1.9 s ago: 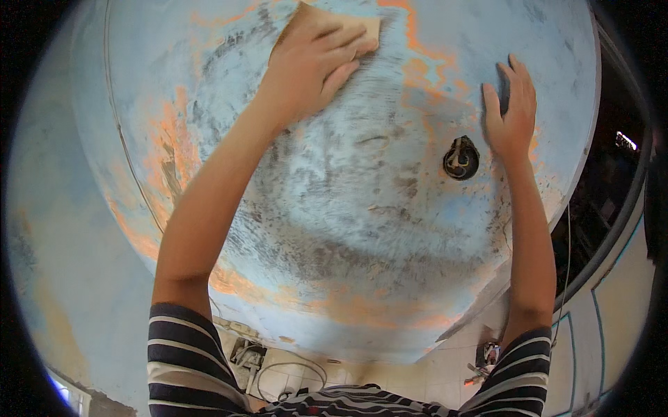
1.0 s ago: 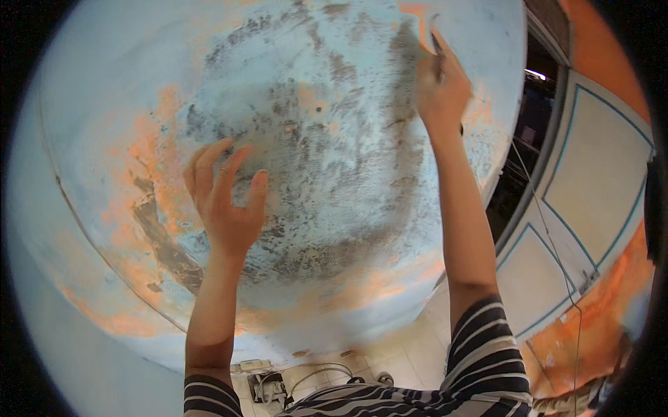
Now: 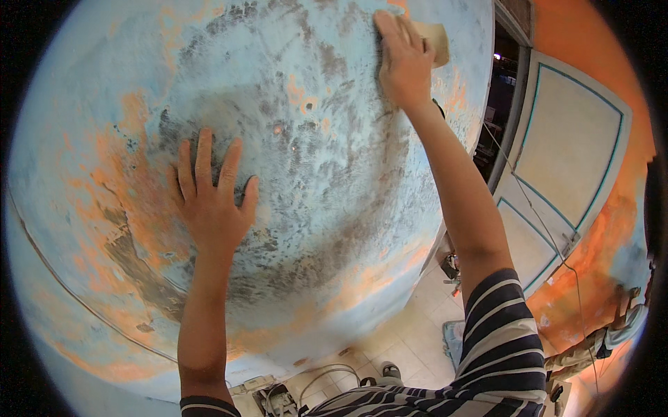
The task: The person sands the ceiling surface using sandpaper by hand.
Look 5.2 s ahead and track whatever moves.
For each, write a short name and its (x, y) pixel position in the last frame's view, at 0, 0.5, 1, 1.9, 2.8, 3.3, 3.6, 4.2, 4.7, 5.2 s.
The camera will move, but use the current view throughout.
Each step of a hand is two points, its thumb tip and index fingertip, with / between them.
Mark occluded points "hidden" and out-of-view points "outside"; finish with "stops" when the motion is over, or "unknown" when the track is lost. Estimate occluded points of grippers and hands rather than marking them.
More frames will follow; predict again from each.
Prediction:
brown sandpaper sheet: (420, 43) (402, 35) (394, 19) (421, 28) (414, 35) (426, 42) (400, 29) (390, 22) (377, 24) (375, 50)
left hand: (247, 176)/(237, 142) (244, 175)/(230, 144) (296, 100)/(301, 61) (236, 73)/(256, 33) (234, 112)/(242, 68) (236, 123)/(236, 77) (235, 123)/(229, 77) (232, 116)/(233, 73) (250, 107)/(266, 62) (166, 133)/(182, 86)
right hand: (391, 49)/(378, 20) (386, 52)/(368, 29) (387, 40)/(362, 24) (386, 45)/(370, 21) (384, 45)/(369, 19) (391, 48)/(375, 21) (392, 47)/(373, 21) (381, 38)/(359, 25) (370, 43)/(349, 27) (360, 62)/(342, 38)

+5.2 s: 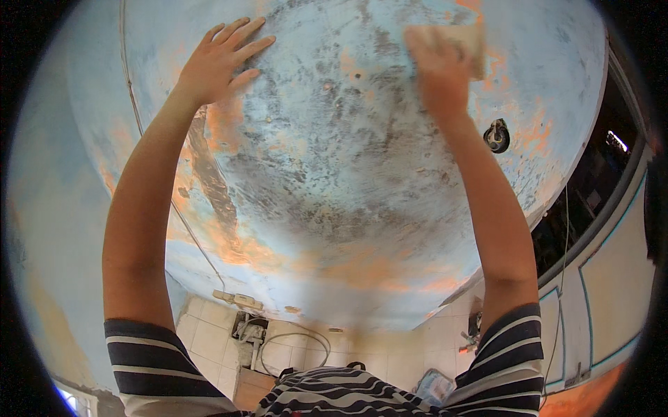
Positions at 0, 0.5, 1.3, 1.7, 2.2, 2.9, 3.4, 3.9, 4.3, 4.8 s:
brown sandpaper sheet: (451, 50) (369, 63) (274, 93) (306, 60) (297, 60) (289, 123) (307, 234) (382, 253) (444, 251) (475, 223)
left hand: (253, 64)/(271, 36) (248, 129)/(252, 102) (223, 153)/(221, 128) (223, 153)/(222, 129) (219, 154)/(220, 131) (222, 150)/(222, 129) (275, 235)/(283, 220) (361, 259)/(354, 256) (378, 269)/(375, 260) (334, 237)/(330, 225)
right hand: (435, 58)/(419, 31) (358, 84)/(333, 65) (277, 113)/(252, 105) (290, 97)/(272, 92) (290, 90)/(271, 90) (283, 146)/(272, 129) (333, 227)/(331, 211) (390, 258)/(394, 244) (441, 252)/(445, 243) (471, 229)/(477, 210)

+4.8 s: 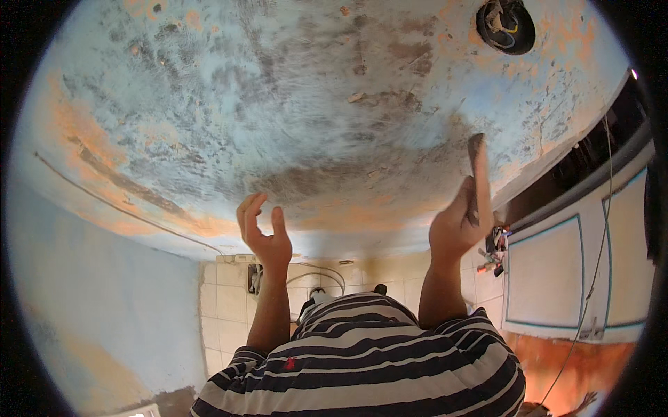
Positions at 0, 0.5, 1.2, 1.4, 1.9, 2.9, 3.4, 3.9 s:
brown sandpaper sheet: (477, 175) (427, 184) (401, 196) (414, 198) (376, 200) (412, 196) (494, 159) (450, 147)
left hand: (278, 208)/(268, 195) (239, 180)/(209, 164) (262, 195)/(247, 175) (265, 194)/(246, 175) (266, 203)/(252, 184) (276, 182)/(231, 168) (297, 190)/(262, 172) (314, 199)/(275, 182)
right hand: (472, 183)/(480, 153) (412, 179)/(427, 162) (392, 179)/(416, 163) (405, 175)/(433, 165) (369, 177)/(394, 161) (389, 178)/(404, 157) (461, 144)/(483, 125) (459, 160)/(464, 130)

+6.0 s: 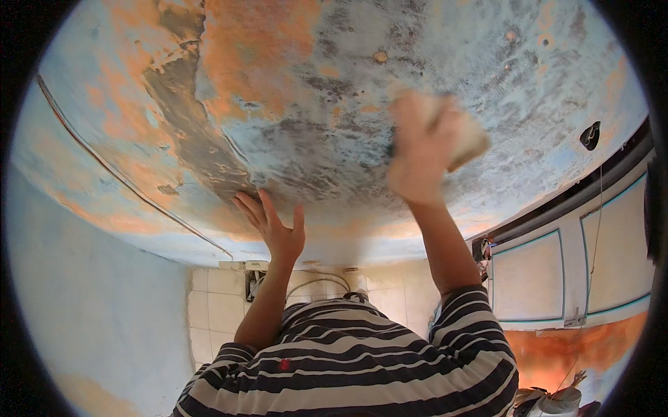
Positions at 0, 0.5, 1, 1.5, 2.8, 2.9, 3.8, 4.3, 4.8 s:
brown sandpaper sheet: (449, 130) (404, 140) (504, 159) (512, 184) (540, 172) (547, 179) (559, 161) (601, 143) (552, 162)
right hand: (397, 137)/(393, 98) (386, 148)/(371, 118) (466, 147)/(483, 133) (493, 177)/(507, 170) (539, 171)/(554, 160) (537, 174)/(544, 161) (562, 154)/(564, 141) (587, 146)/(587, 132) (563, 146)/(562, 133)

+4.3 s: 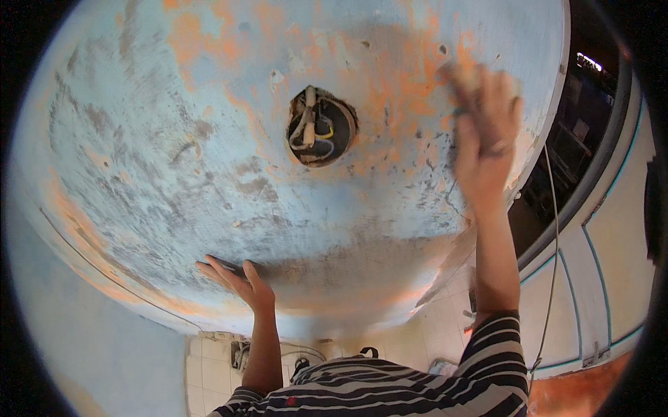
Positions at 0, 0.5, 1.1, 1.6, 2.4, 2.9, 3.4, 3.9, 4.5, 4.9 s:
brown sandpaper sheet: (482, 104) (383, 200) (460, 143) (230, 182) (133, 45) (149, 53) (143, 54) (157, 23) (141, 52) outside
left hand: (244, 260)/(207, 256) (242, 264)/(203, 258) (236, 261)/(196, 248) (111, 172)/(85, 145) (81, 158)/(65, 133) (80, 158)/(66, 134) (82, 156)/(66, 135) (81, 163)/(67, 138) (73, 169)/(66, 140) (75, 166)/(67, 137)
right hand: (450, 132)/(428, 108) (406, 163)/(390, 144) (422, 170)/(421, 142) (247, 196)/(221, 176) (151, 67)/(111, 66) (181, 53)/(120, 51) (166, 56)/(117, 54) (184, 35)/(128, 28) (171, 51)/(110, 56) (169, 42)/(120, 37)

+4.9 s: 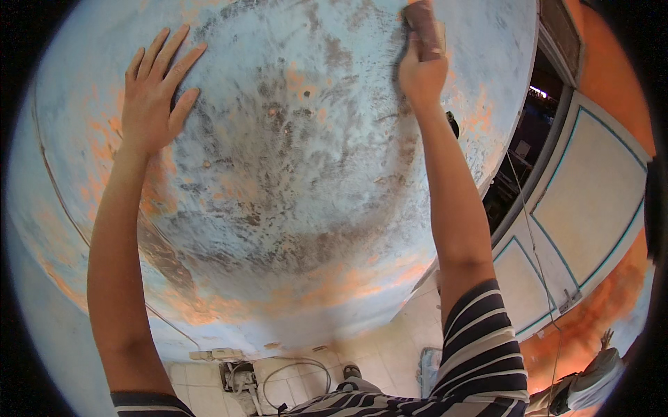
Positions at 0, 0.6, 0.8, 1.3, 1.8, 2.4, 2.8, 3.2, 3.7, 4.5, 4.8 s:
brown sandpaper sheet: (425, 30) (408, 36) (426, 26) (392, 32) (380, 46) (381, 44) (369, 54) (408, 36) (420, 26) (308, 119) (342, 76)
left hand: (195, 85)/(203, 47) (194, 86)/(203, 47) (191, 86)/(201, 48) (189, 86)/(199, 49) (190, 85)/(201, 48) (191, 85)/(201, 49) (189, 87)/(199, 50) (195, 88)/(201, 47) (202, 89)/(206, 45) (194, 119)/(191, 74) (164, 152)/(170, 107)
right hand: (391, 51)/(376, 22) (406, 41)/(397, 14) (400, 39)/(382, 14) (389, 44)/(366, 15) (392, 51)/(373, 21) (386, 62)/(368, 32) (378, 60)/(356, 44) (412, 53)/(398, 18) (401, 48)/(384, 19) (330, 102)/(308, 88) (374, 57)/(362, 39)

